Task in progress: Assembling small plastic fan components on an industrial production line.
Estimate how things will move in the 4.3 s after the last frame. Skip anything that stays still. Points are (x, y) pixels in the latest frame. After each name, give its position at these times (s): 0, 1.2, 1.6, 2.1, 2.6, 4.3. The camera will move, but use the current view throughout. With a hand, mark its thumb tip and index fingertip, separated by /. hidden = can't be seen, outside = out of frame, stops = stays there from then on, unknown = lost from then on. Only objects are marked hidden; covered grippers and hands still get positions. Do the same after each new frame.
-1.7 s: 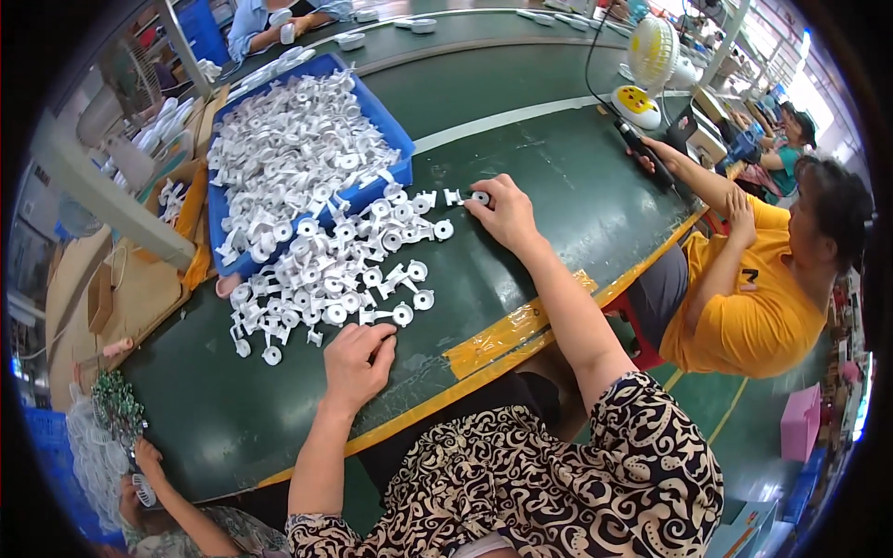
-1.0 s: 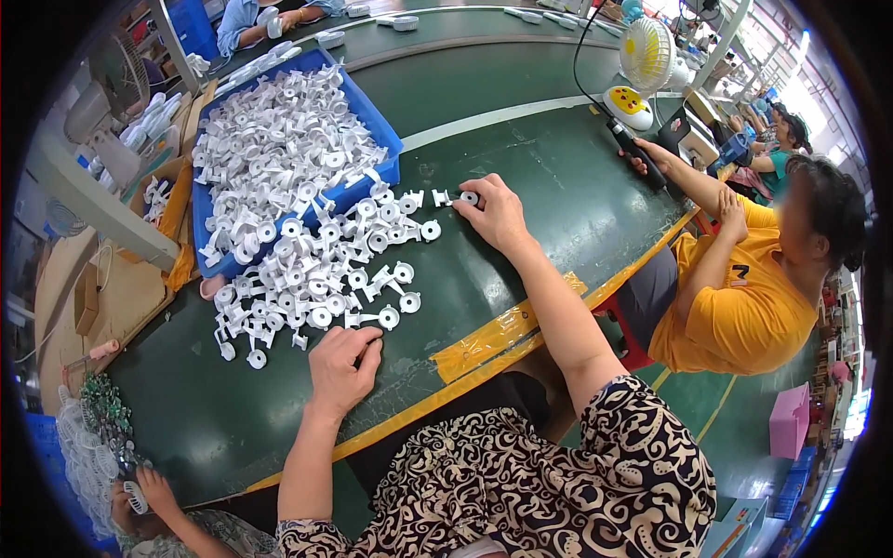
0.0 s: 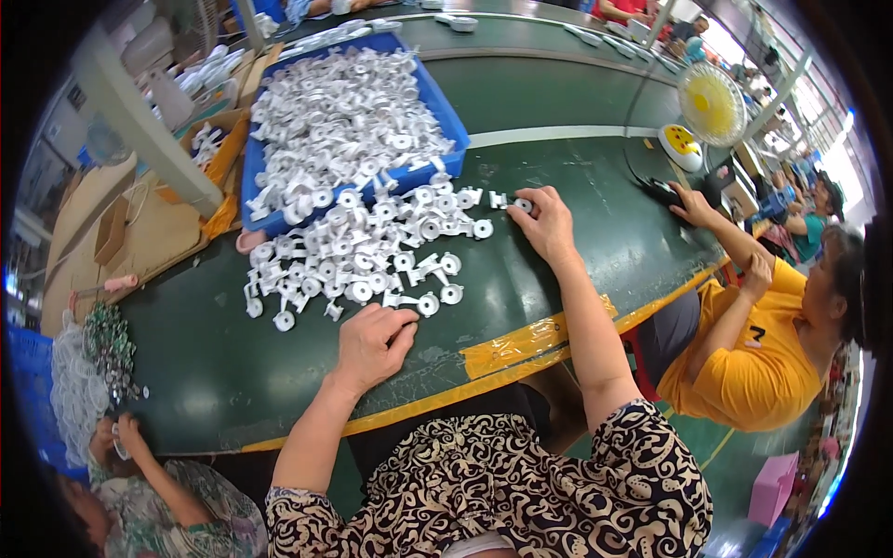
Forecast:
white plastic motor bracket: (518, 205) (528, 187) (528, 191) (523, 195) (520, 196) (534, 217)
round white fan grille: hidden hidden (108, 506) (108, 506) (108, 506) (272, 518)
left hand: (411, 327)/(412, 322) (423, 314)/(423, 311) (421, 316)/(421, 313) (420, 318)/(420, 311) (418, 316)/(418, 310) (362, 382)/(354, 355)
right hand: (512, 210)/(519, 196) (525, 193)/(530, 177) (522, 196)/(528, 181) (521, 201)/(526, 185) (520, 201)/(524, 185) (539, 224)/(542, 210)

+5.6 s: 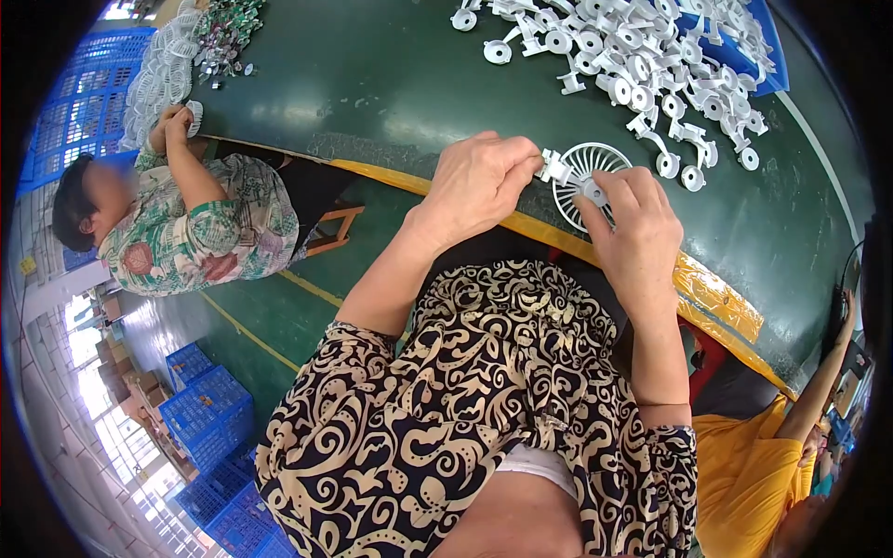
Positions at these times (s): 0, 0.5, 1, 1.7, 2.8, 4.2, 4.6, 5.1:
round white fan grille: (592, 186) (591, 189) (587, 184) (604, 202) (799, 292) stops
white plastic motor bracket: hidden hidden hidden (707, 161) (699, 153) (701, 252) (635, 200) (568, 171)
round white fan grille: (193, 117) (193, 117) (193, 117) (193, 117) (448, 106) (527, 107) (583, 171) (580, 178)
left hand: (535, 163)/(529, 162) (543, 158)/(538, 159) (529, 165)/(521, 168) (554, 163)/(546, 137) (462, 160)/(458, 134) (475, 120)/(463, 118) (518, 160)/(514, 161) (532, 159)/(522, 158)
right hand: (585, 201)/(599, 180) (585, 198)/(596, 182) (581, 196)/(592, 180) (568, 241)/(595, 197) (693, 145)/(695, 151) (703, 247)/(713, 229) (627, 205)/(646, 183) (576, 187)/(584, 170)

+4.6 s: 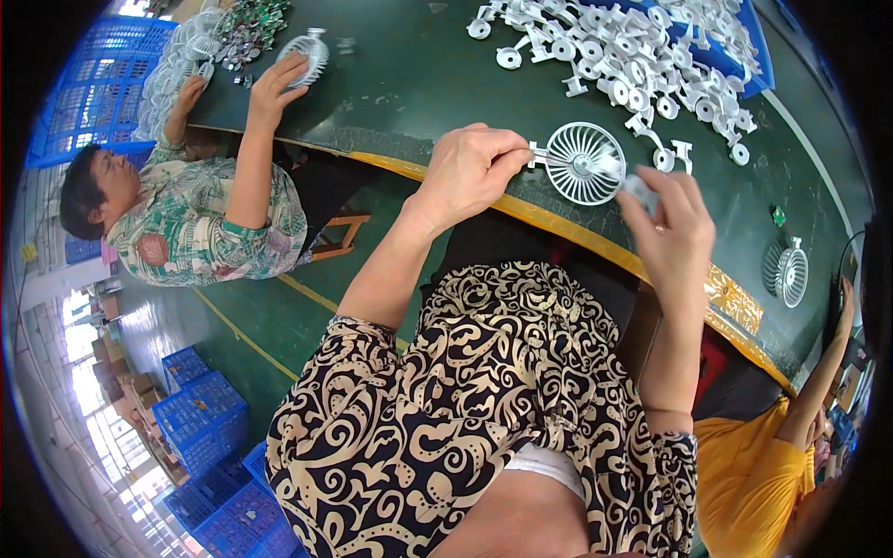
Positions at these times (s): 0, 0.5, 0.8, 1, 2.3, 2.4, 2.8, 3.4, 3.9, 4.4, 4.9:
white plastic motor bracket: (632, 186) (571, 165) (579, 167) hidden hidden hidden hidden hidden hidden hidden hidden
round white fan grille: (585, 163) (580, 163) (584, 164) (589, 180) (770, 261) stops
white plastic motor bracket: (682, 159) (682, 159) (682, 159) (682, 159) (682, 159) (682, 159) (698, 165) (669, 182) (570, 160) (576, 171) (574, 177)
round white fan grille: (303, 60) (303, 60) (303, 60) (303, 60) (330, 66) (377, 66) (562, 146) (587, 172) stops
left hand: (525, 156)/(521, 158) (537, 155)/(528, 156) (556, 150)/(537, 119) (564, 168)/(550, 137) (327, 73)/(320, 65) (363, 87)/(360, 86) (513, 170)/(524, 130) (526, 168)/(521, 163) (533, 171)/(523, 173) (566, 157)/(541, 121) (573, 169)/(542, 123)
right hand: (626, 197)/(643, 176) (578, 183)/(586, 167) (570, 185)/(587, 168) (575, 207)/(596, 175) (780, 257)/(789, 257) (758, 225)/(768, 220) (687, 189)/(693, 182) (660, 210)/(678, 192) (583, 196)/(594, 172) (582, 190)/(590, 171) (588, 190)/(596, 179)

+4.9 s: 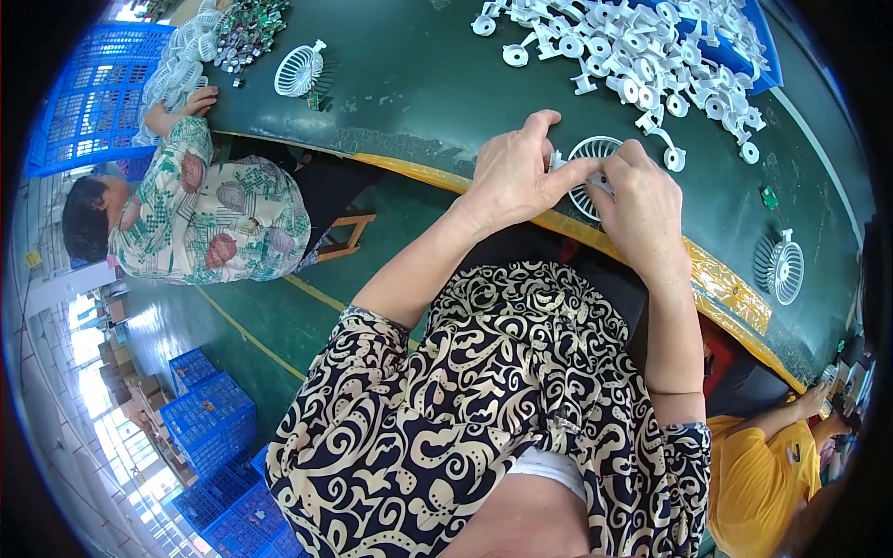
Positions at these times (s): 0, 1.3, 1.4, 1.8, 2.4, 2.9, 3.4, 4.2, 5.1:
round white fan grille: (601, 177) (772, 242) stops
white plastic motor bracket: (671, 152) (671, 152) (671, 152) (668, 148) (669, 187) (677, 200) (650, 172) (574, 164) (575, 158)
round white fan grille: (299, 71) (291, 78) (307, 74) (515, 111) (521, 109) (525, 120) (577, 143) (583, 153) (581, 153)
left hand: (583, 167)/(551, 120) (357, 61)/(327, 69) (380, 66)/(348, 74) (530, 171)/(517, 120) (499, 141)/(485, 91) (478, 129)/(470, 111) (509, 138)/(508, 132) (528, 149)/(526, 146) (548, 138)/(524, 115)
right hand: (598, 189)/(606, 178) (772, 238)/(784, 234) (751, 195)/(763, 191) (660, 163)/(668, 150) (668, 203)/(675, 188) (677, 214)/(689, 191) (647, 184)/(665, 163) (583, 176)/(587, 152) (579, 171)/(592, 166)

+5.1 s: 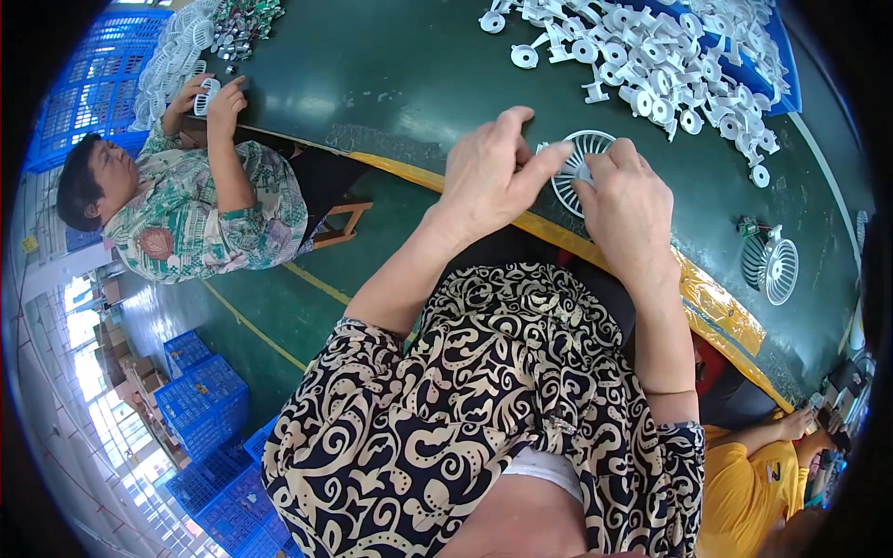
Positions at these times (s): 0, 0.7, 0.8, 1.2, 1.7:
round white fan grille: (587, 173) (650, 203) (700, 225) (807, 282) (807, 282)
white plastic motor bracket: (758, 172) (758, 172) (758, 172) (758, 172) (767, 195)
left hand: (554, 150)/(531, 122) (568, 145)/(549, 103) (535, 130)/(521, 95) (515, 135)/(515, 112) (513, 137)/(513, 115)
right hand: (583, 183)/(597, 180) (616, 232)/(650, 196) (669, 242)/(700, 219) (779, 220)/(793, 218) (755, 197)/(768, 192)

